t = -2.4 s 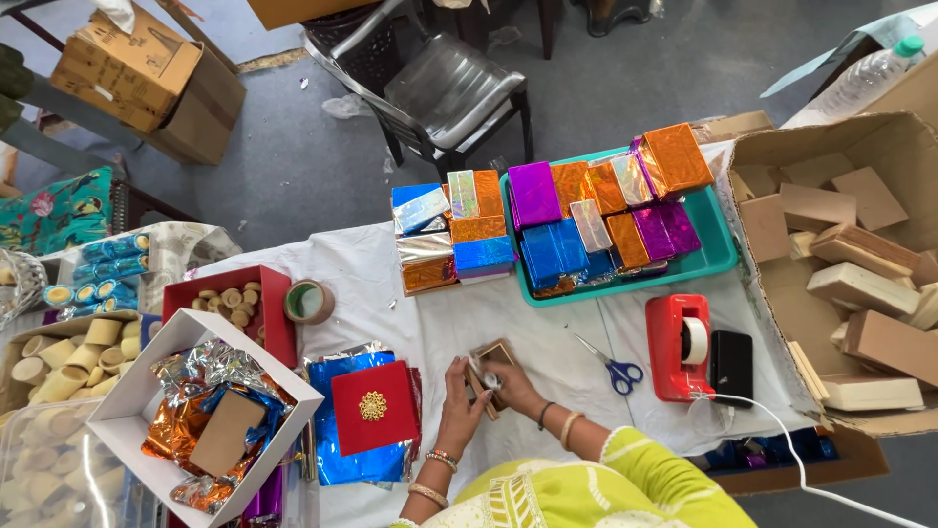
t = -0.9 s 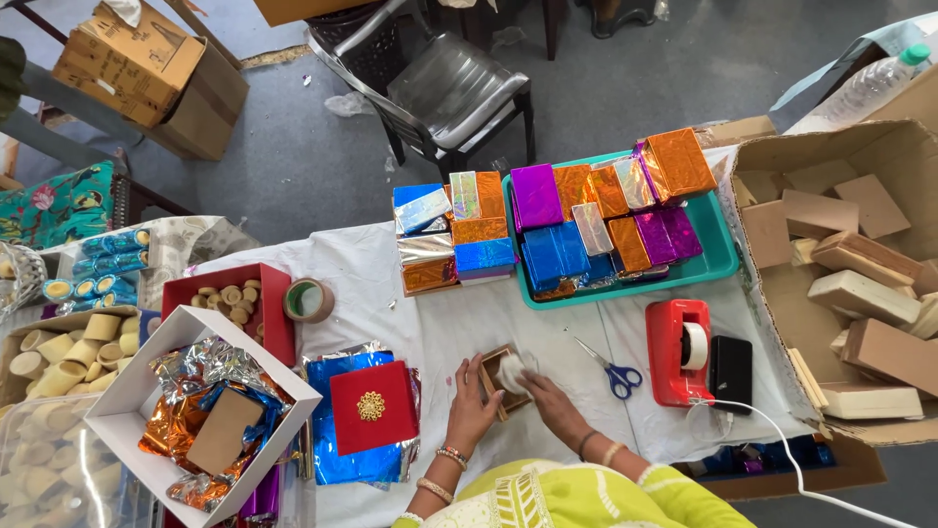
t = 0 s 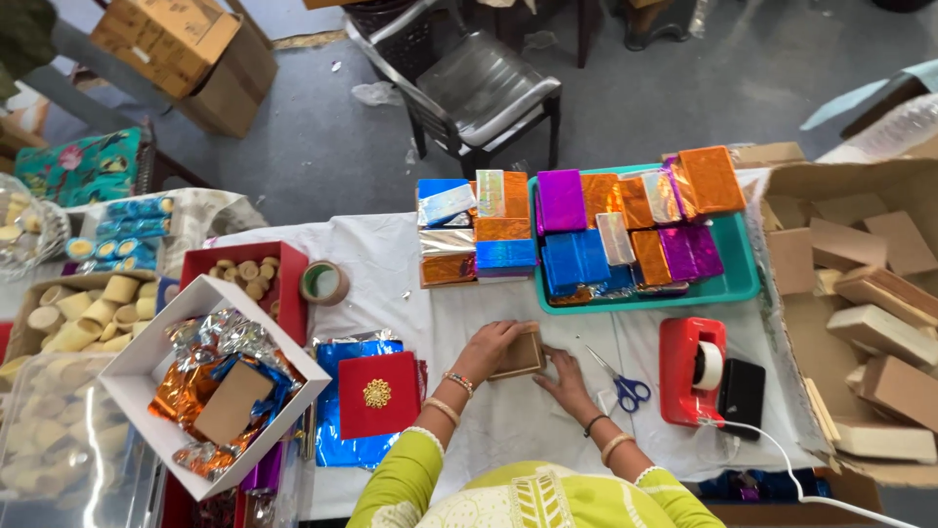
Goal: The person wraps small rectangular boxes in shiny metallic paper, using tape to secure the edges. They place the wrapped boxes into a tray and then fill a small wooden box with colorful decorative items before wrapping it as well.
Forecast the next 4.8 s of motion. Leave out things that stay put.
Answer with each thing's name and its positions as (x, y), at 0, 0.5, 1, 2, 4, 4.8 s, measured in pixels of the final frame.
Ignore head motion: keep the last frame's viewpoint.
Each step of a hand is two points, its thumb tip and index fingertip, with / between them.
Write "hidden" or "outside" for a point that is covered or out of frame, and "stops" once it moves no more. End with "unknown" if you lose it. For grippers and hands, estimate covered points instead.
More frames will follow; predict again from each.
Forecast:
white wiping cloth: (573, 396) (600, 408) stops
white cardboard box of foil scraps: (214, 386) (214, 386) (214, 386) (213, 374) hidden outside
left hand: (511, 347)/(527, 324) (434, 380)/(441, 363) (227, 390)/(213, 384) (195, 448)/(192, 459) unknown
right hand: (534, 379)/(542, 346) (536, 387)/(541, 351) (539, 394)/(540, 367) (543, 396)/(543, 371) (548, 390)/(546, 367) (547, 389)/(545, 366)

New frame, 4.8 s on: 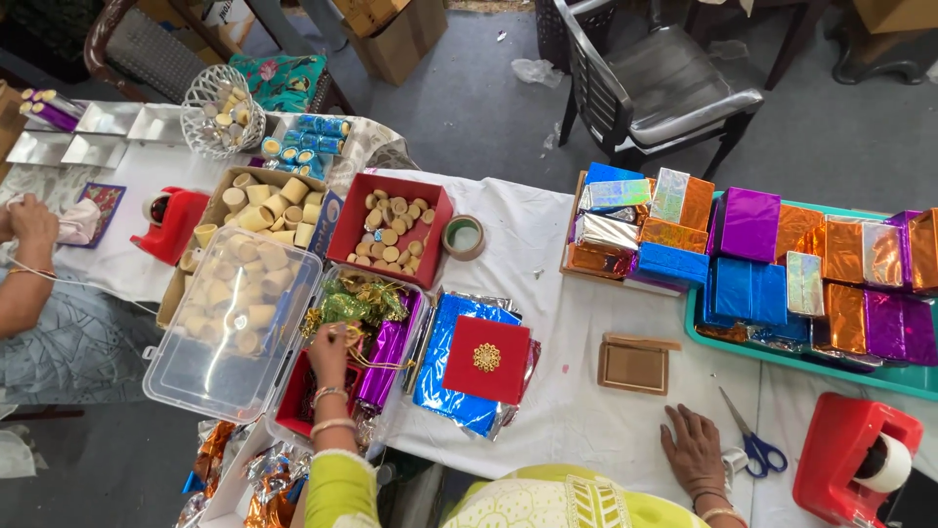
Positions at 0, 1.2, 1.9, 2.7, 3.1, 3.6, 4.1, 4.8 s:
yellow and pink drawstring pouch: (349, 334) (616, 439) (636, 433) (664, 420) (647, 422) (638, 414) (638, 415) (623, 417)
left hand: (344, 328)/(343, 327) (630, 427)/(620, 420) (642, 426)/(636, 418) (651, 419)/(647, 400) (642, 403)/(636, 405) (630, 388)/(626, 388) (637, 398)/(634, 393) (629, 415)/(614, 399)
right hand: (663, 428)/(669, 404) (627, 438)/(621, 427) (652, 421)/(651, 409) (676, 415)/(677, 408) (648, 436)/(660, 426) (633, 438)/(645, 421) (627, 437)/(631, 425) (619, 421)/(620, 414)

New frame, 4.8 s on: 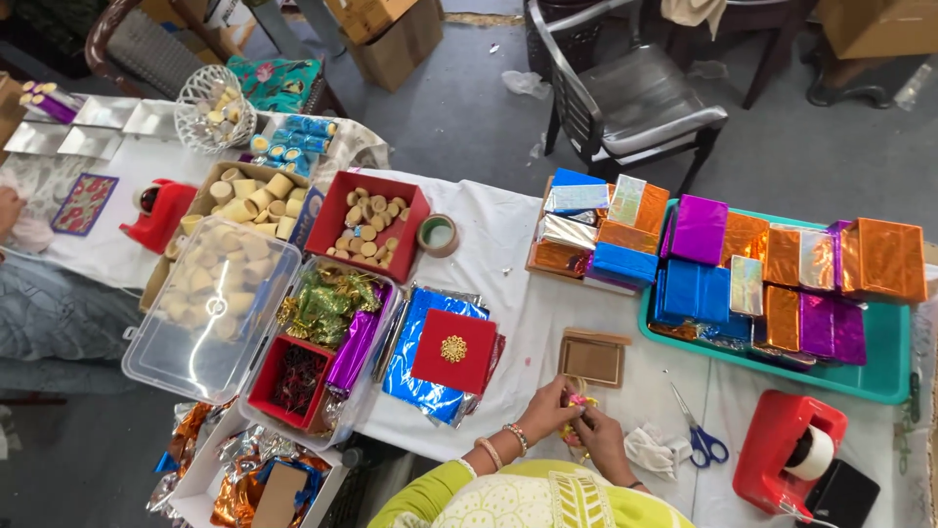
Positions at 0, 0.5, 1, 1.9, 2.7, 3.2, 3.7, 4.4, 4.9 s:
left hand: (581, 409)/(569, 394) (569, 398)/(567, 388) (576, 405)/(579, 395) (563, 395)/(557, 391) (574, 404)/(572, 404) (559, 388)/(557, 393) (570, 405)/(573, 379) (594, 388)/(587, 381) (568, 383)/(586, 373)
right hand: (574, 416)/(577, 410) (577, 411)/(581, 398) (580, 421)/(579, 412) (581, 424)/(577, 416) (583, 421)/(582, 407) (576, 428)/(585, 409) (588, 418)/(588, 401) (586, 397)/(586, 396) (597, 393)/(591, 386)

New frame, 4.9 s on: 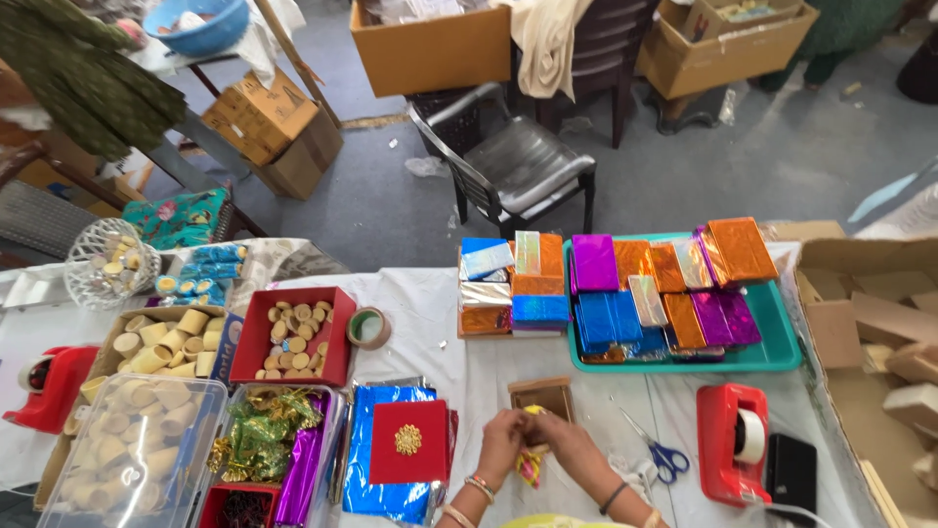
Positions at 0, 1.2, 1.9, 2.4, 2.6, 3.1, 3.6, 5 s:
left hand: (514, 430)/(527, 416) (524, 429)/(519, 417) (534, 433)/(530, 419) (526, 430)/(525, 420) (529, 428)/(525, 420) (532, 425)/(532, 423) (533, 431)/(529, 429) (530, 434)/(526, 429)
right hand: (540, 432)/(533, 427) (544, 423)/(539, 408) (535, 422)/(533, 412) (545, 415)/(537, 403) (549, 410)/(539, 402) (542, 417)/(543, 411) (544, 424)/(535, 411) (554, 402)/(551, 413)

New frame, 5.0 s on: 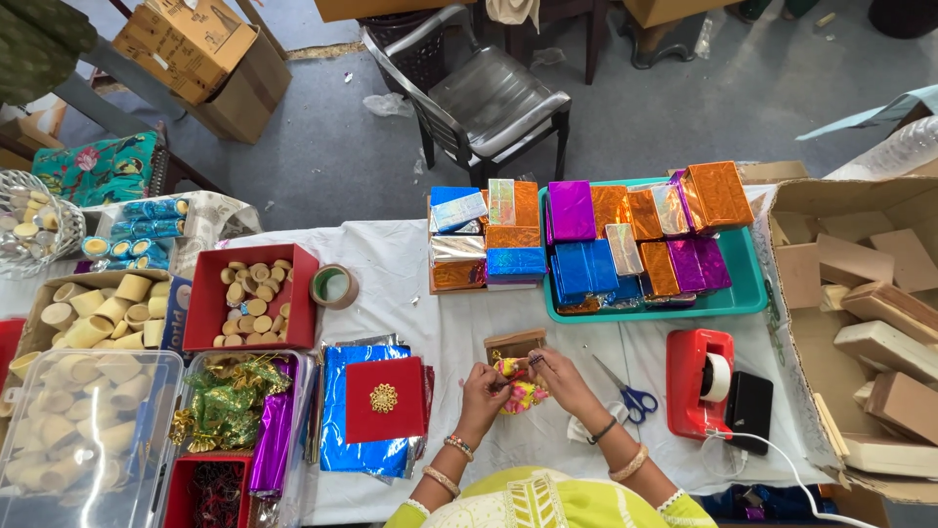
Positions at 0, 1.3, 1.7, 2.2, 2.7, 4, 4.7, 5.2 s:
yellow and pink drawstring pouch: (519, 386) (513, 385) (514, 384) (514, 376) (515, 374) (521, 377) (529, 351) (525, 361)
left hand: (509, 386)/(505, 382) (504, 390)/(502, 364) (503, 387)/(498, 366) (486, 368)/(488, 360) (478, 362)/(482, 356) (508, 375)/(512, 362) (509, 356)/(510, 346) (494, 373)/(489, 356)
right hand: (534, 356)/(530, 366) (528, 371)/(523, 364) (529, 390)/(535, 359) (541, 371)/(536, 355) (542, 375)/(541, 358) (548, 378)/(539, 357) (542, 350)/(535, 338) (542, 363)/(546, 358)

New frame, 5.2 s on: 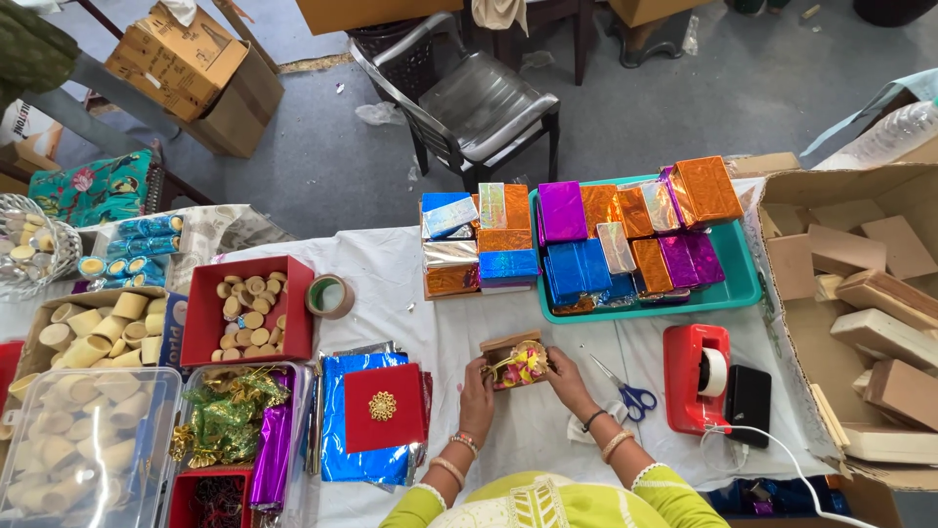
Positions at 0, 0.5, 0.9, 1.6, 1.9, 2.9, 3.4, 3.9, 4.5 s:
left hand: (491, 377)/(486, 360) (503, 378)/(504, 362) (493, 380)/(505, 365) (491, 373)/(494, 365) (498, 365)/(502, 357) (495, 369)/(503, 356) (504, 385)/(504, 371) (505, 369)/(511, 359) (513, 389)/(523, 366)
right hand: (539, 365)/(543, 360) (536, 368)/(540, 356) (532, 373)/(532, 349) (548, 371)/(542, 355) (532, 368)/(535, 354) (516, 366)/(519, 351) (518, 364)/(521, 349) (520, 360)/(517, 348) (524, 355)/(521, 341)

